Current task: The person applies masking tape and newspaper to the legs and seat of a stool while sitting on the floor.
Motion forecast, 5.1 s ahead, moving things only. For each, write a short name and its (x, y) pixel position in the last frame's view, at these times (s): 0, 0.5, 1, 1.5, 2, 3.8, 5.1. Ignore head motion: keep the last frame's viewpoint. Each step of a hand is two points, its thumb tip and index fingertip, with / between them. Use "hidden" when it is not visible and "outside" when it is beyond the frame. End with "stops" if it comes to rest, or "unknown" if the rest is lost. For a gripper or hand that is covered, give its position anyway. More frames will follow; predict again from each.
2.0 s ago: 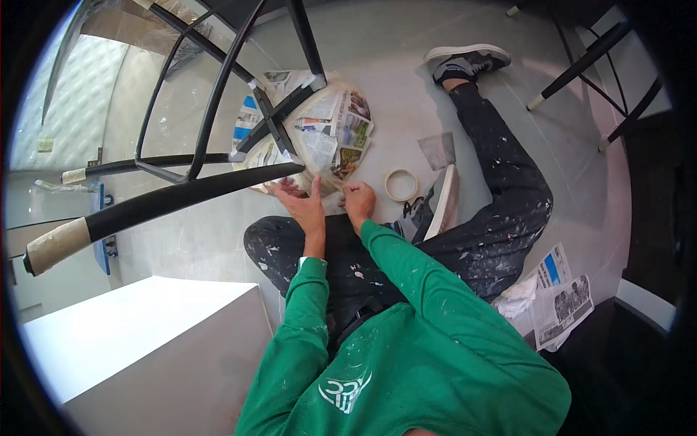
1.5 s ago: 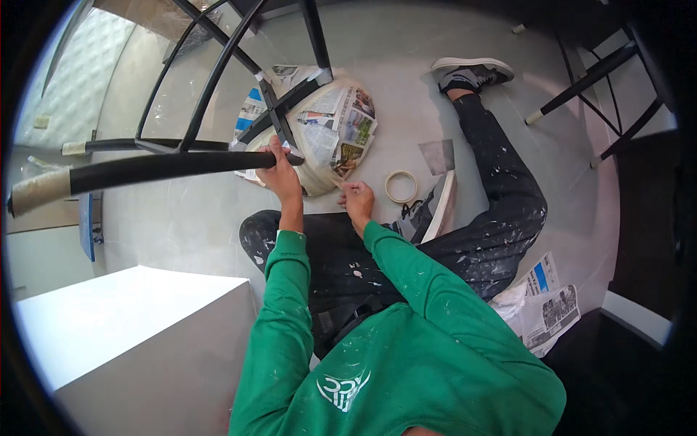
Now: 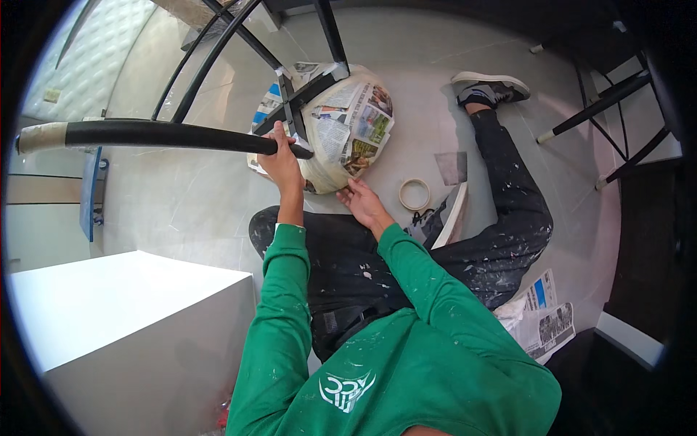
roll of masking tape: (414, 195) (414, 195) (414, 195) (408, 192) (408, 183) (365, 194) (378, 197)
left hand: (277, 124)/(284, 140) (284, 128)/(287, 143) (291, 127)/(290, 141) (292, 131)/(293, 146) (301, 136)/(300, 146) (362, 186)/(355, 183) (357, 177)/(359, 171)
right hand: (350, 179)/(348, 179) (340, 164)/(342, 166) (337, 173)/(344, 166) (398, 212)/(402, 197) (402, 199)/(405, 192) (368, 192)/(369, 188) (371, 176)/(373, 182)

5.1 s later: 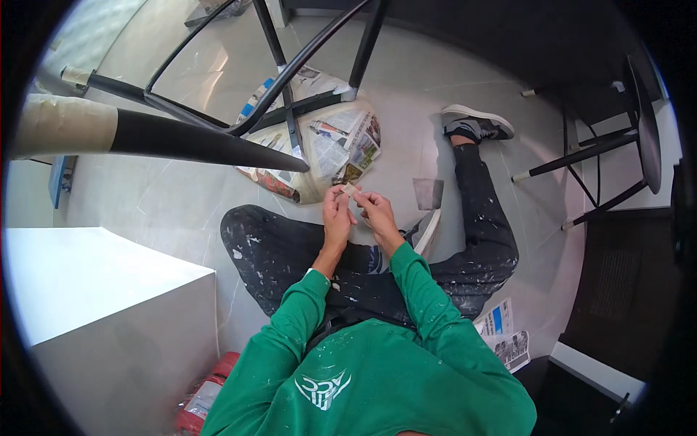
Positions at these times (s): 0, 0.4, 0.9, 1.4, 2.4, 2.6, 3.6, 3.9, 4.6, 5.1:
roll of masking tape: (365, 216) (365, 216) (365, 216) (365, 216) (377, 212) (382, 211) (373, 213) (361, 210) (379, 202) (390, 196)
left hand: (344, 193)/(345, 187) (341, 179)/(335, 160) (345, 180)/(348, 161) (342, 175)/(343, 156) (350, 157)/(337, 147) (352, 158)/(338, 143) (355, 195)/(353, 193) (365, 203)/(355, 197) (336, 177)/(336, 177) (346, 155)/(343, 158)
right hand: (356, 193)/(356, 199) (378, 177)/(378, 183) (354, 153)/(356, 160) (350, 154)/(354, 161) (367, 223)/(374, 219) (371, 226)/(374, 218) (373, 213)/(374, 202) (367, 213)/(369, 209) (372, 194)/(383, 184) (354, 165)/(356, 167)

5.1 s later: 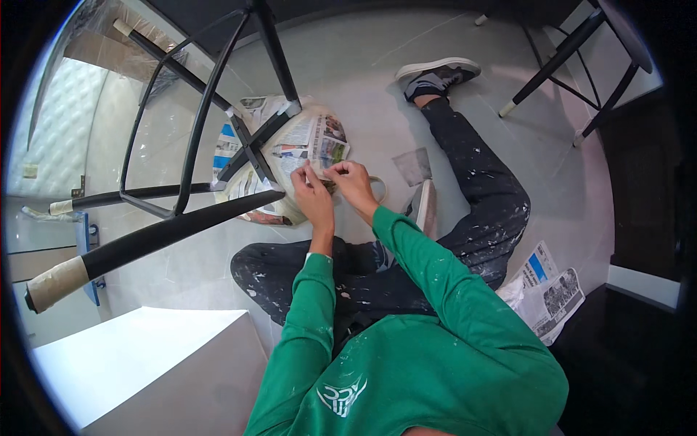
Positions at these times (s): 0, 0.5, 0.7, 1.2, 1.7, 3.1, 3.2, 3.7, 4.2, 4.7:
roll of masking tape: (374, 189) (374, 189) (374, 189) (374, 189) hidden (348, 214) (349, 214) (348, 220) (347, 218) hidden
left hand: (310, 167)/(311, 170) (297, 145)/(291, 147) (301, 147)/(291, 146) (303, 152)/(296, 142) (309, 156)/(299, 145) (336, 202)/(337, 201) (337, 204)/(338, 204) (335, 205)/(328, 201) (337, 201)/(322, 200) (328, 191)/(319, 185)
right hand: (325, 172)/(329, 172) (311, 141)/(317, 141) (311, 145)/(319, 144) (322, 149)/(321, 137) (355, 197)/(353, 189) (349, 228)/(348, 197) (349, 225)/(346, 199) (342, 220)/(343, 216) (346, 218)/(349, 218) (359, 206)/(360, 195)

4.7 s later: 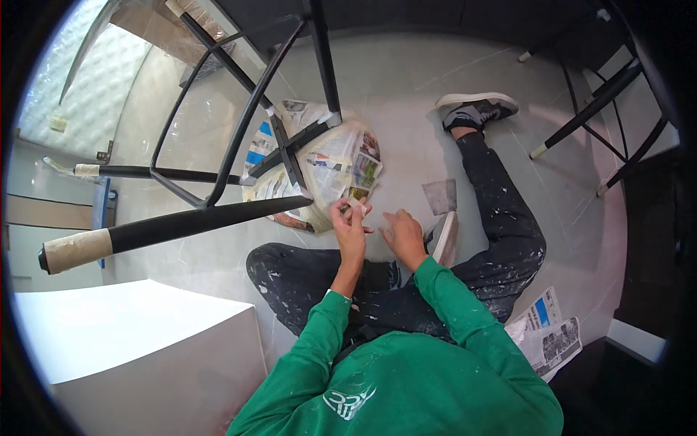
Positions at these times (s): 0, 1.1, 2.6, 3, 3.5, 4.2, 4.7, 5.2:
left hand: (357, 206)/(349, 198) (341, 173)/(330, 166) (339, 128)/(329, 131) (338, 129)/(329, 130) (343, 135)/(337, 130) (363, 141)/(352, 127) (275, 191)/(267, 202) (216, 176)/(228, 191)
right hand: (384, 225)/(386, 215) (377, 156)/(382, 155) (347, 123)/(351, 119) (347, 123)/(349, 119) (347, 120)/(356, 109) (378, 138)/(383, 128) (370, 173)/(373, 175) (366, 172)/(360, 176)

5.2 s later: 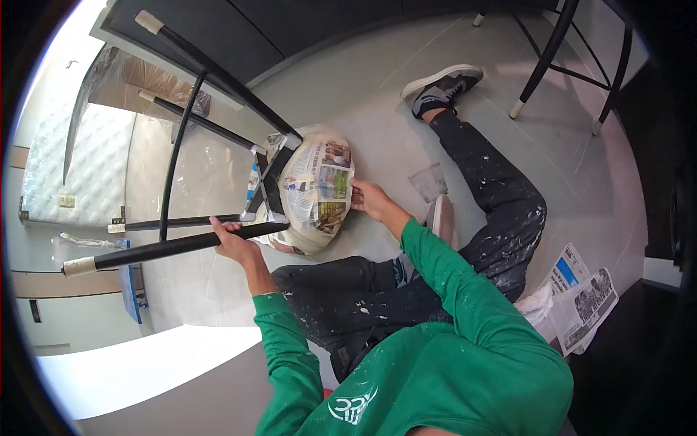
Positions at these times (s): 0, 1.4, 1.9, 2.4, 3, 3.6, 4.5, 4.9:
black stool with newspaper-wrapped seat: (294, 187) (260, 203) (257, 209) (254, 213) (235, 222) (238, 219) (244, 214) (246, 212)
roll of masking tape: (405, 229) (405, 229) (405, 229) (414, 223) (312, 204) (305, 213) (333, 185) (336, 143)
left hand: (212, 217)/(225, 227) (263, 225)/(242, 213) (311, 236)/(296, 203) (307, 234)/(293, 207) (315, 234)/(292, 214) (306, 225)/(299, 224) stops
right hand: (351, 179)/(347, 184) (318, 194)/(319, 197) (346, 202)/(350, 205) (413, 234)/(413, 226) (331, 208)/(324, 203) (318, 222)/(310, 216) (350, 185)/(345, 178) (341, 154)/(344, 140)

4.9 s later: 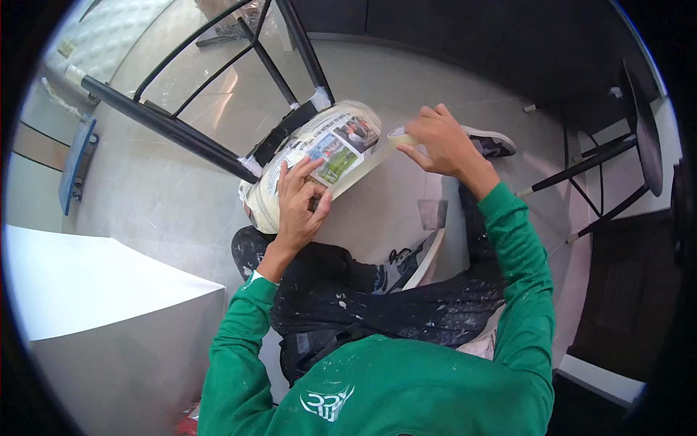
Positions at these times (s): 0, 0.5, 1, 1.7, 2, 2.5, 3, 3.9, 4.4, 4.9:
roll of masking tape: (406, 138) (396, 141) (402, 133) (389, 139) (388, 140) (386, 144) (384, 148) (384, 145) (390, 140) hidden
left hand: (327, 195)/(321, 197) (327, 196)/(320, 198) (328, 196)/(320, 198) (328, 199)/(322, 202) (328, 199)/(322, 202) (328, 201)/(322, 202) (331, 195)/(320, 200) (339, 214)/(341, 176) (357, 172)/(373, 145) (357, 168)/(372, 140)
right hand: (404, 150)/(412, 140) (388, 143)/(395, 134) (395, 138)/(403, 131) (384, 144)/(392, 137) (383, 146)/(390, 138) (380, 152)/(385, 138) (376, 154)/(366, 124) (372, 148)/(364, 125) (376, 149)/(377, 140) (378, 140)/(379, 137)

